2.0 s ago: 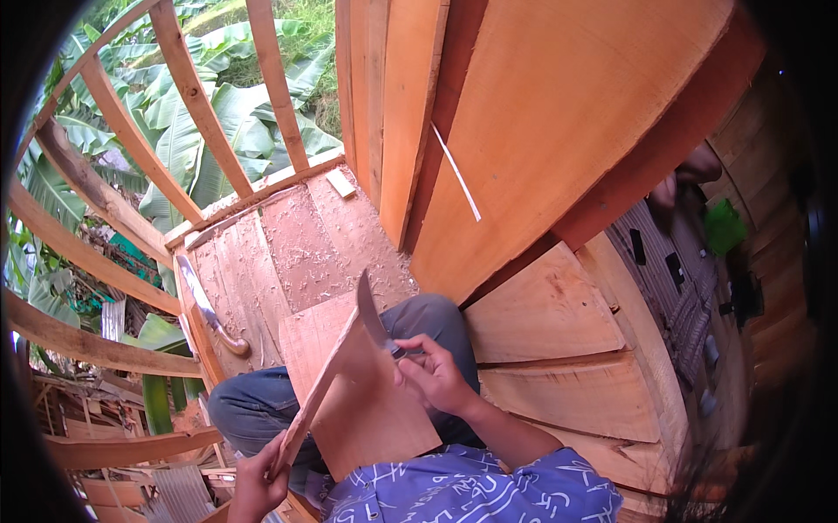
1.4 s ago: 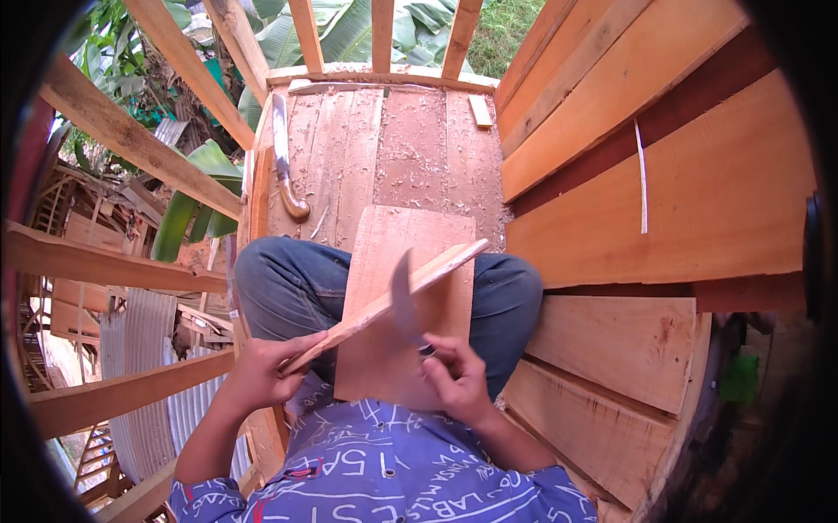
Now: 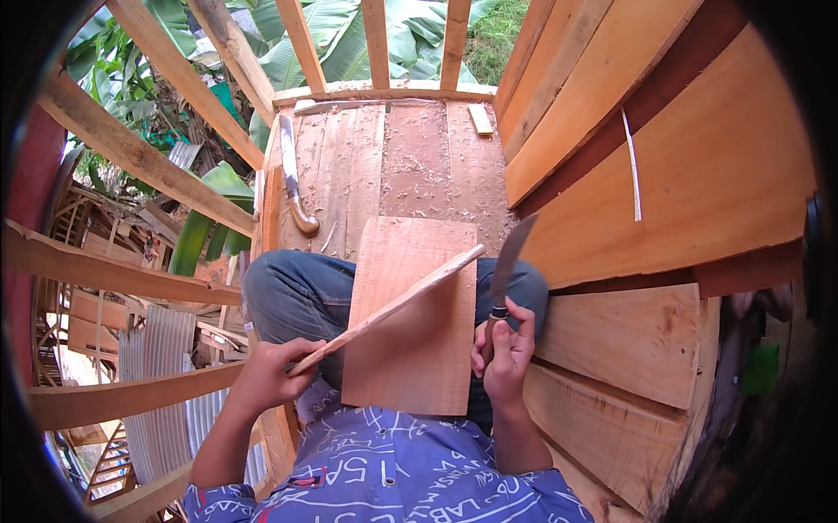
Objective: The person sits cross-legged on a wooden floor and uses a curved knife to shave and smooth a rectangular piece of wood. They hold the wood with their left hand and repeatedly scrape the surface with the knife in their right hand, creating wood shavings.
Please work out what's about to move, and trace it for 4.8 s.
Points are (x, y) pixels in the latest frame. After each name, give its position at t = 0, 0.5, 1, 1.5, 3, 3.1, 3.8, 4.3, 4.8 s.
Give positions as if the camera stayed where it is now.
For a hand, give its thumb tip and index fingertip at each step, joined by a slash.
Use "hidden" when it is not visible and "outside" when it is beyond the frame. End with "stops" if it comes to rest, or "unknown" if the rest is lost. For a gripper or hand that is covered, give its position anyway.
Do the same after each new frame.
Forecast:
curved knife with dark wooden handle: (500, 290) (431, 317) (419, 321) (453, 303) (481, 282) (417, 311) (423, 305) (447, 282) (414, 312)
right hand: (471, 334)/(472, 313) (443, 354)/(441, 334) (456, 343)/(458, 323) (458, 337)/(459, 314) (465, 326)/(470, 302) (438, 340)/(439, 318) (440, 334)/(448, 305) (455, 321)/(459, 294) (441, 339)/(443, 313)

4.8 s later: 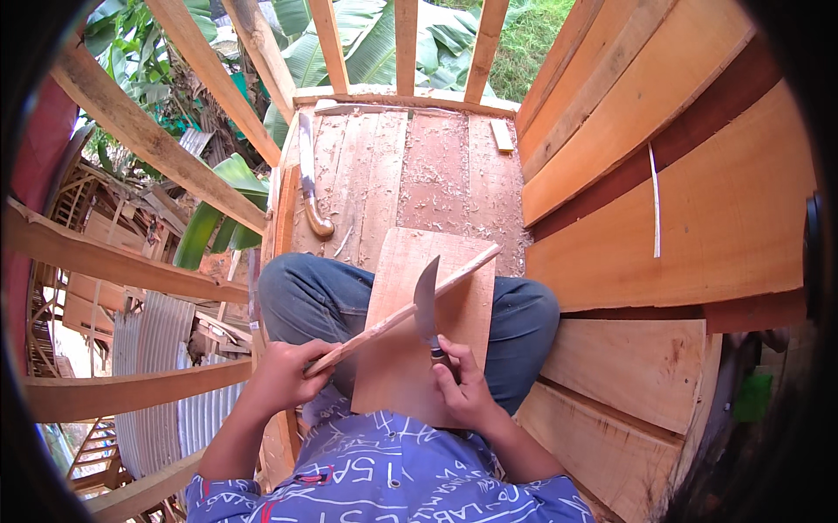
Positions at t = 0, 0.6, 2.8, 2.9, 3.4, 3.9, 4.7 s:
curved knife with dark wooden handle: (427, 326) (475, 306) (422, 325) (461, 300) (428, 319) (431, 324) (456, 309)
right hand: (452, 354)/(456, 328) (462, 349)/(467, 326) (437, 366)/(441, 338) (470, 343)/(474, 314) (444, 357)/(441, 330) (459, 355)/(447, 331) (471, 342)/(474, 316)

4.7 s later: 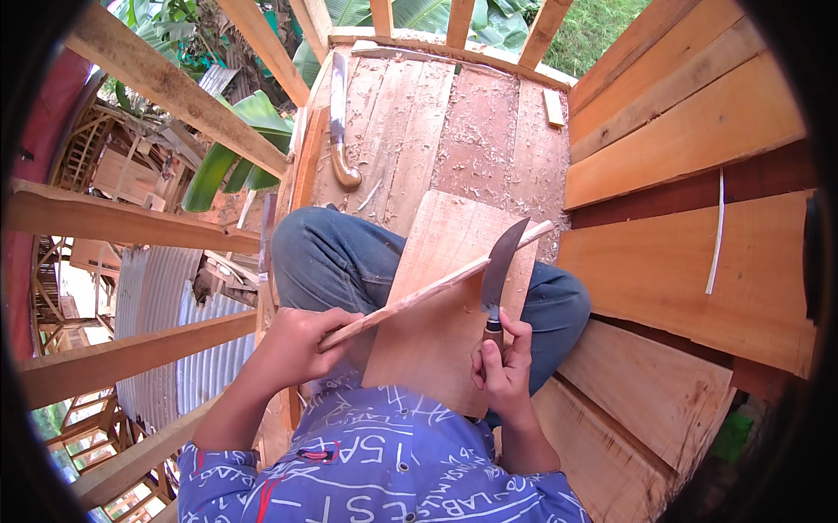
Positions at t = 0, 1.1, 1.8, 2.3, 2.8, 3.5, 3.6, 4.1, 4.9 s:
curved knife with dark wooden handle: (492, 297) (455, 306) (452, 303) (434, 274) (191, 219) (265, 235) (406, 240) (521, 314) (470, 323)
long thin wooden plank with whittled edge: (436, 286) (434, 289) (437, 283) (396, 273) (386, 236) (393, 235) (375, 278) (457, 297) (456, 299)
left hand: (347, 342)/(358, 321) (347, 345)/(357, 324) (349, 341)/(360, 321) (342, 327)/(344, 304) (321, 314)/(320, 293) (323, 324)/(323, 302) (331, 332)/(332, 310) (358, 344)/(376, 320) (359, 347)/(374, 321)
right hand: (503, 336)/(510, 308) (470, 347)/(473, 316) (462, 349)/(463, 319) (446, 320)/(443, 286) (225, 249)/(219, 218) (300, 275)/(300, 242) (421, 291)/(420, 254) (497, 351)/(509, 320) (484, 356)/(497, 320)

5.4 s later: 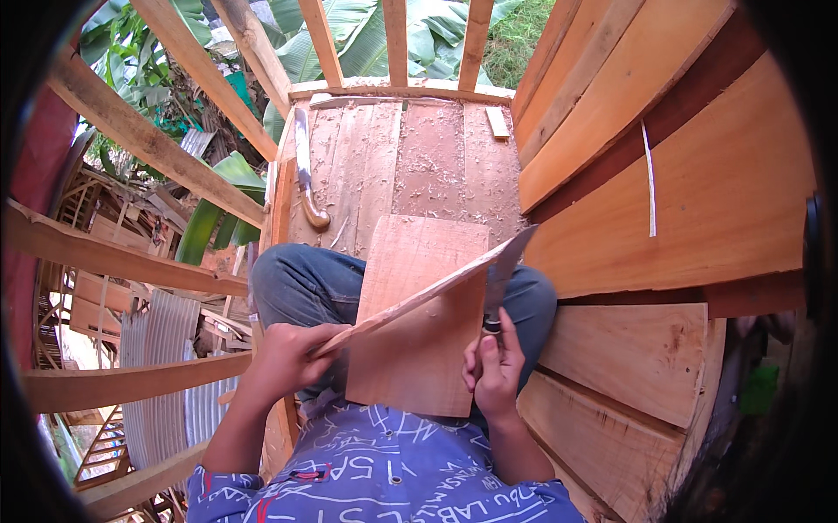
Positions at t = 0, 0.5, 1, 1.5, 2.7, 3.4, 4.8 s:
curved knife with dark wooden handle: (494, 299) (431, 325) (434, 315) (454, 319) (467, 302) (434, 314) (464, 294)
right hand: (468, 343)/(476, 309) (446, 358)/(452, 319) (454, 348)/(447, 322) (479, 343)/(459, 325) (475, 336)/(469, 314) (462, 336)/(443, 326) (471, 330)/(461, 311)

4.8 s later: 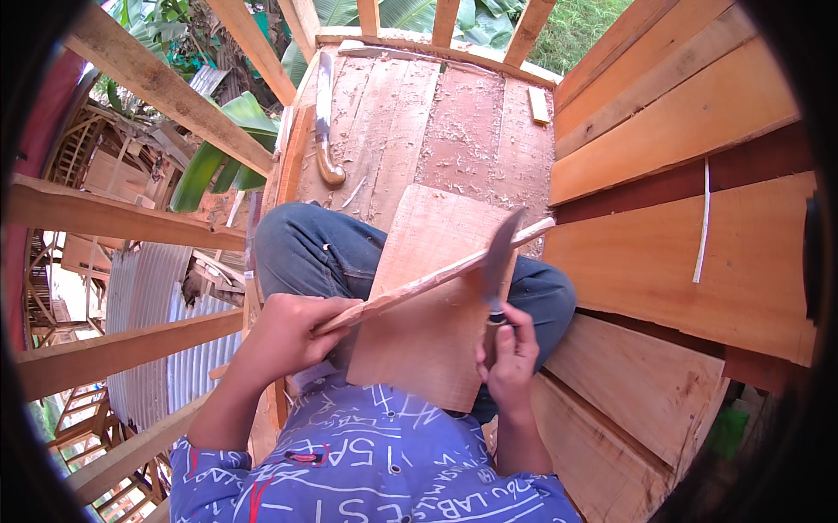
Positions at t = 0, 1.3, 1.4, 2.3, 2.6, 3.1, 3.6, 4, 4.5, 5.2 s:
curved knife with dark wooden handle: (492, 290) (495, 288) (495, 286) (510, 287) (528, 285) (485, 298) (456, 303) (551, 272) (461, 293) (460, 304)
right hand: (493, 330)/(485, 307) (502, 323)/(496, 303) (502, 326)/(495, 303) (532, 323)/(525, 303) (532, 321)/(526, 299) (503, 334)/(497, 311) (483, 333)/(474, 314) (564, 313)/(556, 291) (504, 316)/(499, 296) (472, 337)/(481, 310)

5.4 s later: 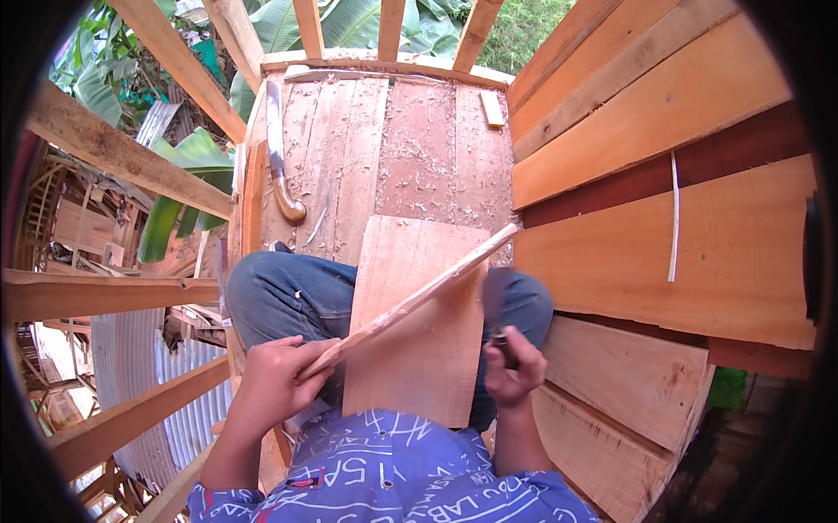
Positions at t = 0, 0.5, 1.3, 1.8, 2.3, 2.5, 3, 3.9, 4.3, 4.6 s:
curved knife with dark wooden handle: (496, 322) (474, 303) (508, 322) (530, 281) (527, 278) (470, 296) (469, 300) (469, 300) (516, 283) (491, 287)
right hand: (491, 342)/(504, 328) (505, 340)/(507, 316) (489, 355)/(507, 330) (509, 331)/(518, 306) (519, 322)/(524, 298) (490, 336)/(492, 311) (497, 334)/(502, 311) (495, 337)/(501, 313) (490, 340)/(494, 314) (486, 343)/(488, 318)

